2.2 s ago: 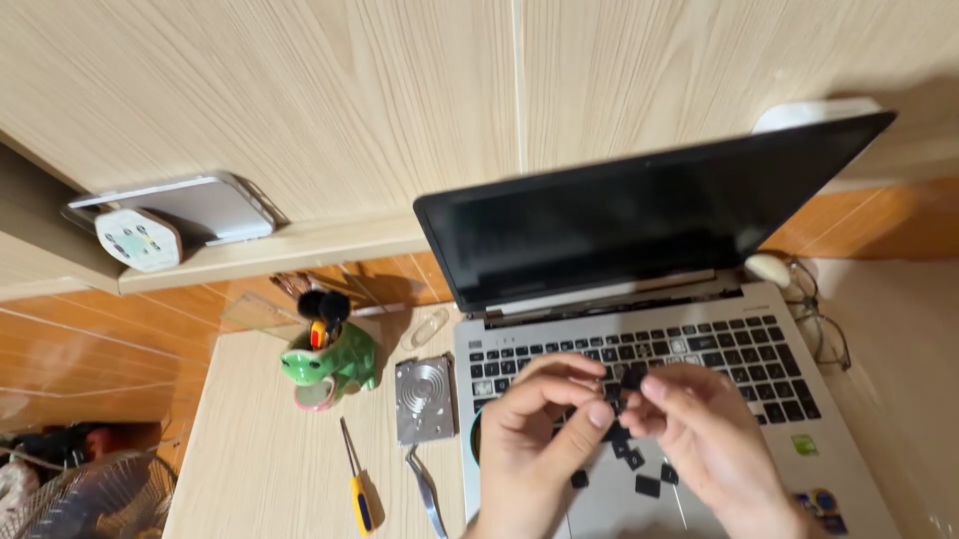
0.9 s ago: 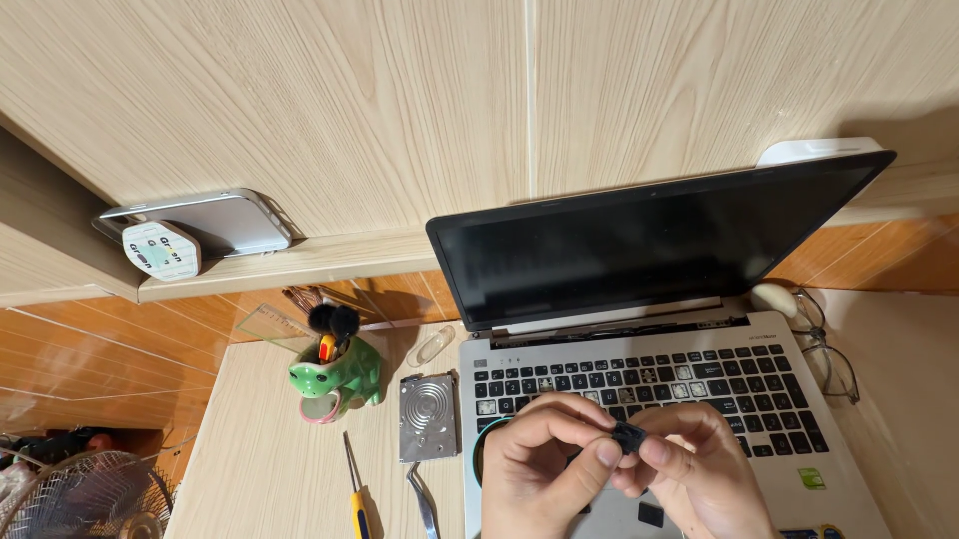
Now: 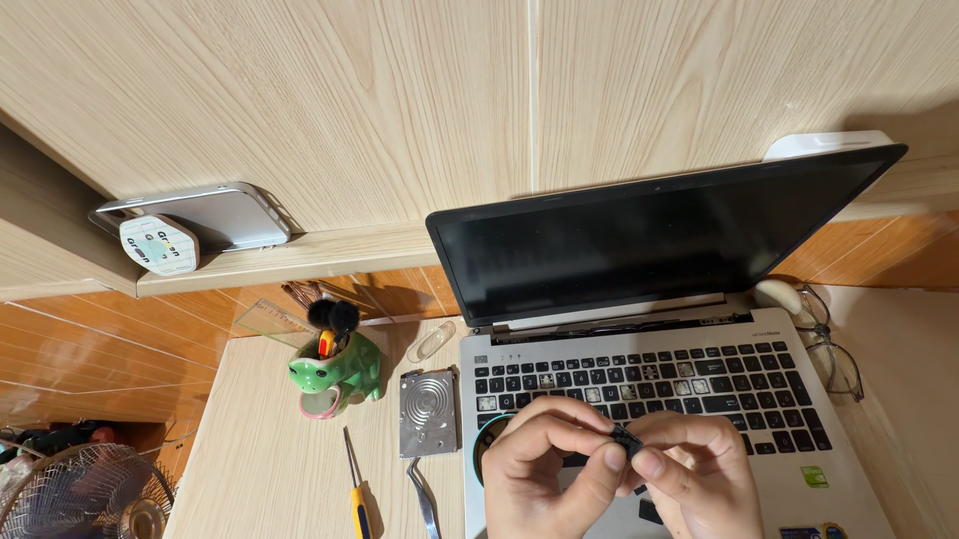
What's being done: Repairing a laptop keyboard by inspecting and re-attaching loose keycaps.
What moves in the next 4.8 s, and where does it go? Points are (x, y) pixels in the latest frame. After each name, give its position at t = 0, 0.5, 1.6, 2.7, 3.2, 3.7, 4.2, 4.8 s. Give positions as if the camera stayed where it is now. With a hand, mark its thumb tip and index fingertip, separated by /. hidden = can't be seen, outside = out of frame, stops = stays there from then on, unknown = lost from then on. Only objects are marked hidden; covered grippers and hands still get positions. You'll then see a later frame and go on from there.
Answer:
black keycap: (626, 440) (627, 442) (643, 447) (645, 433) (624, 423) (623, 415) (621, 415) (609, 383)
small teal round tin of key clips: (490, 448) (490, 448) (490, 448) (490, 448) (490, 448) (490, 448) (490, 448) (516, 458)
left hand: (620, 456)/(607, 449) (621, 452)/(606, 447) (641, 462)/(627, 437) (637, 469)/(632, 440) (626, 435)/(612, 437) (619, 413)/(607, 427) (611, 416)/(600, 425) (557, 506)/(539, 396)
right hand: (651, 457)/(638, 438) (642, 461)/(639, 441) (656, 460)/(657, 438) (664, 442)/(665, 433) (642, 431)/(647, 436) (634, 424)/(647, 437) (639, 438)/(632, 419) (626, 396)/(617, 399)

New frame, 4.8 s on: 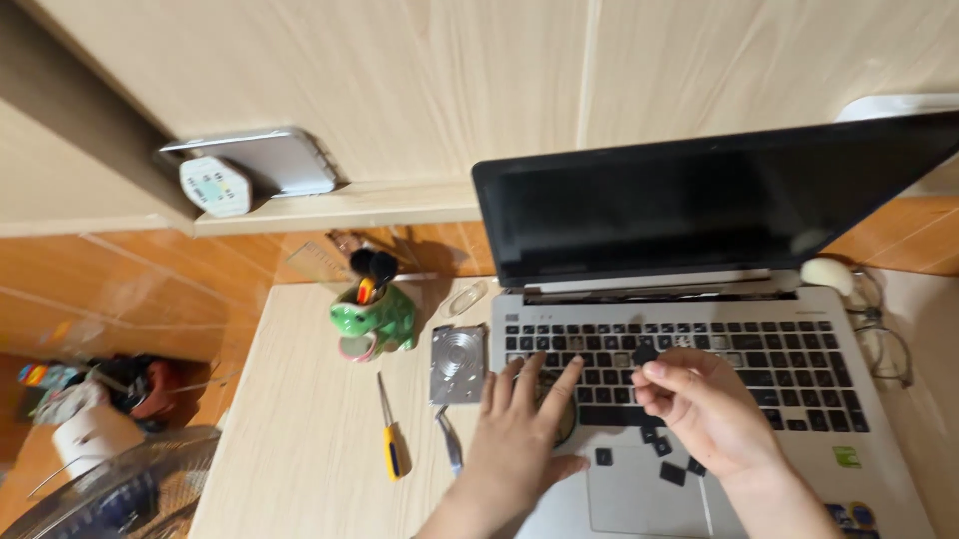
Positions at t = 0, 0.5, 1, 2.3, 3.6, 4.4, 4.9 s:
black keycap: (644, 355) (628, 405) (608, 468) (597, 480) (574, 334) stops
small teal round tin of key clips: (548, 412) (448, 374) (429, 366) stops
left hand: (581, 466)/(573, 358) (471, 381)/(427, 332) (597, 502)/(584, 461) (588, 484)/(585, 474) (563, 330)/(560, 327) (564, 333)/(563, 327) (546, 346)/(557, 333)
right hand: (662, 368)/(652, 371) (640, 417)/(633, 417) (621, 482)/(621, 467) (611, 494)/(609, 484) (615, 370)/(591, 340) stops

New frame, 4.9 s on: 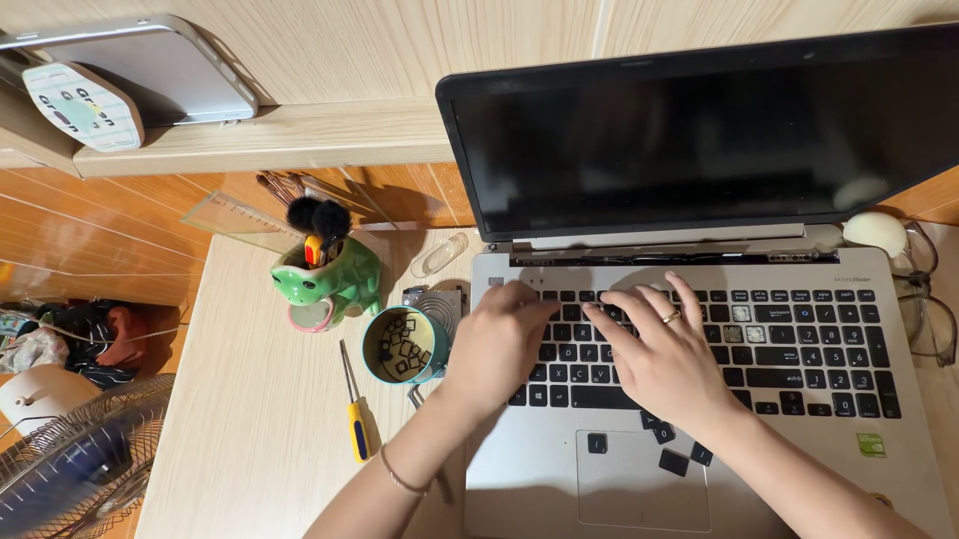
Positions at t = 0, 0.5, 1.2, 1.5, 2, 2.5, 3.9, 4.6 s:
left hand: (544, 321)/(556, 306) (543, 348)/(566, 309) (530, 344)/(566, 313) (496, 363)/(536, 323) (467, 439)/(501, 406) (461, 446)/(495, 412) (452, 457)/(482, 425) (438, 456)/(466, 419)
right hand: (614, 340)/(590, 307) (598, 350)/(590, 316) (614, 332)/(592, 315) (651, 332)/(623, 313) (608, 342)/(569, 303) (619, 337)/(570, 303) (648, 343)/(610, 306) (635, 360)/(607, 322)

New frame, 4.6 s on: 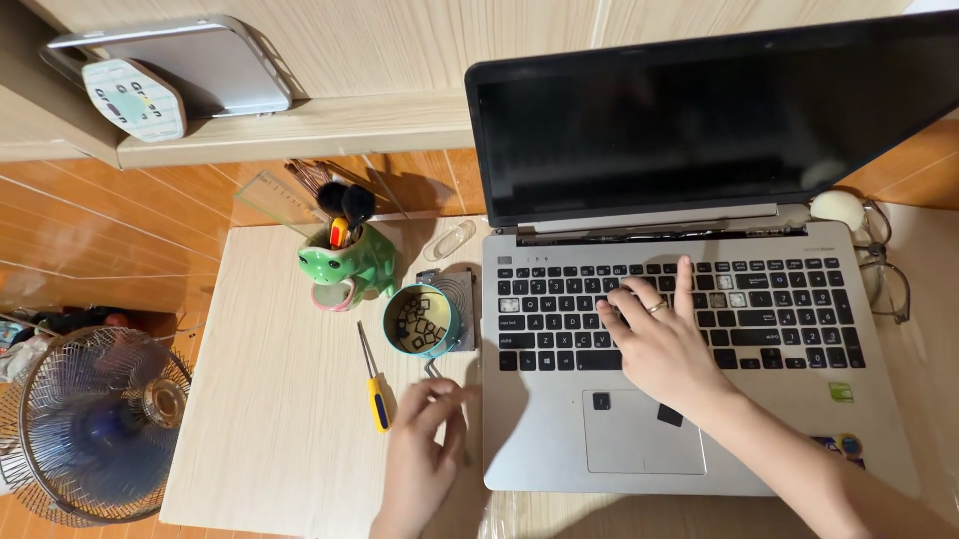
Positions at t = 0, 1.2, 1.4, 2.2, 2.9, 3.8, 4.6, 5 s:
small teal round tin of key clips: (421, 320) (546, 403) (546, 401) (549, 402) (544, 398) (512, 356) (435, 304) (435, 304)
black inner key hinge piece: hidden hidden hidden hidden hidden hidden (634, 380) (636, 346)
black square outer key hinge frame: hidden hidden hidden hidden hidden hidden (636, 378) (670, 346)
left hand: (454, 428)/(478, 393) (509, 415)/(518, 397) (541, 399)/(541, 394) (544, 399)/(542, 379) (555, 422)/(559, 394) (461, 393)/(451, 387) (637, 393)/(626, 395) (624, 351)/(623, 343)
right hand: (631, 336)/(605, 302) (556, 450)/(583, 343) (561, 446)/(569, 366) (568, 450)/(570, 368) (571, 451)/(569, 368) (508, 404)/(521, 288) (649, 389)/(640, 368) (696, 337)/(679, 337)

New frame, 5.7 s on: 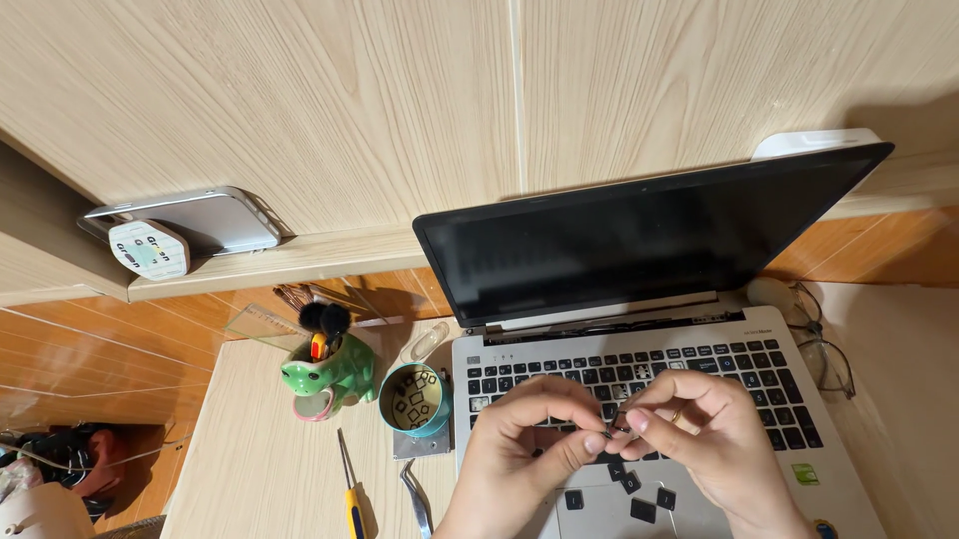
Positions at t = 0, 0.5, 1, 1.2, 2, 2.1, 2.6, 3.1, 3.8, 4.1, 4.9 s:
black inner key hinge piece: (607, 433) (607, 430) (620, 446) (623, 449) (616, 449) (614, 446) (610, 451) (588, 435) (605, 463) (606, 466) (621, 484)
black square outer key hinge frame: (622, 427) (614, 422) (647, 426) (636, 431) (624, 433) (621, 431) (632, 436) (665, 446) (663, 453) (658, 467) (631, 465)
left hand: (602, 439)/(601, 423) (601, 431)/(599, 419) (607, 452)/(609, 437) (609, 458)/(604, 433) (602, 454)/(579, 452) (602, 452)/(577, 452) (595, 447)/(561, 438) (575, 428)/(554, 420) (595, 468)/(589, 432) (594, 470)/(587, 434) (606, 487)/(575, 467)
right hand: (636, 413)/(633, 418) (623, 454)/(617, 404) (666, 436)/(641, 409) (664, 433)/(634, 412) (646, 435)/(620, 423) (645, 434)/(619, 423) (658, 438)/(634, 427) (682, 433)/(671, 459) (679, 442)/(660, 458) (676, 460)/(654, 468) (655, 455)/(646, 467)

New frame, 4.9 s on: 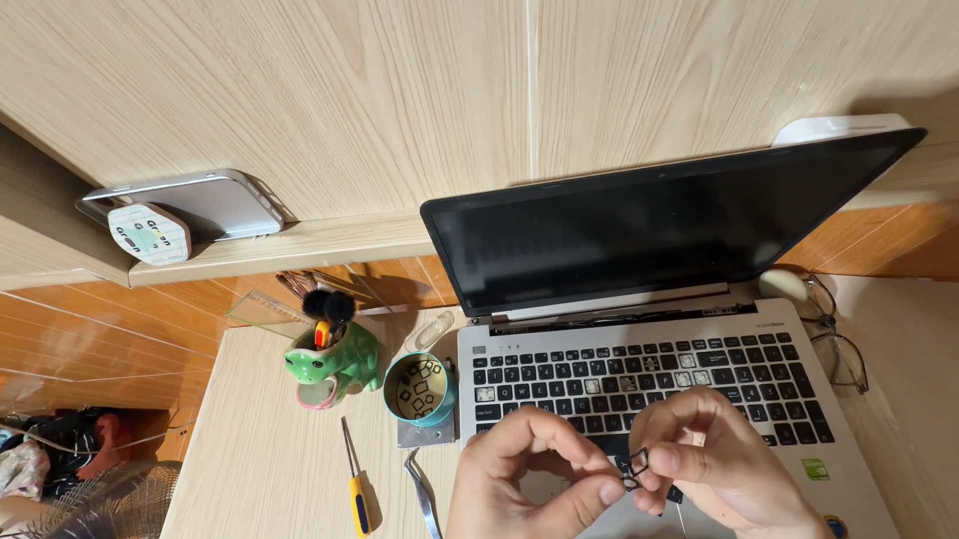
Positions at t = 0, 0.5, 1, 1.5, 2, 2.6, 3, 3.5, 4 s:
black inner key hinge piece: (629, 482) (615, 463) (619, 444) (634, 426) (633, 414) (622, 411) (621, 437) (633, 439) (630, 436)
black square outer key hinge frame: (638, 463) (625, 455) (625, 442) (640, 424) (639, 414) (627, 411) (627, 434) stops
left hand: (613, 485)/(582, 465) (605, 476)/(562, 459) (608, 456)/(570, 452) (631, 442)/(620, 420) (624, 424)/(612, 406) (615, 424)/(602, 414) (609, 456)/(599, 448) (618, 443)/(607, 435) (628, 445)/(610, 442)
right hand: (662, 453)/(653, 464) (642, 457)/(633, 455) (638, 455)/(629, 446) (651, 440)/(653, 418) (646, 429)/(650, 411) (643, 422)/(632, 403) (654, 432)/(633, 425) (658, 447)/(646, 432) (654, 441)/(642, 431)

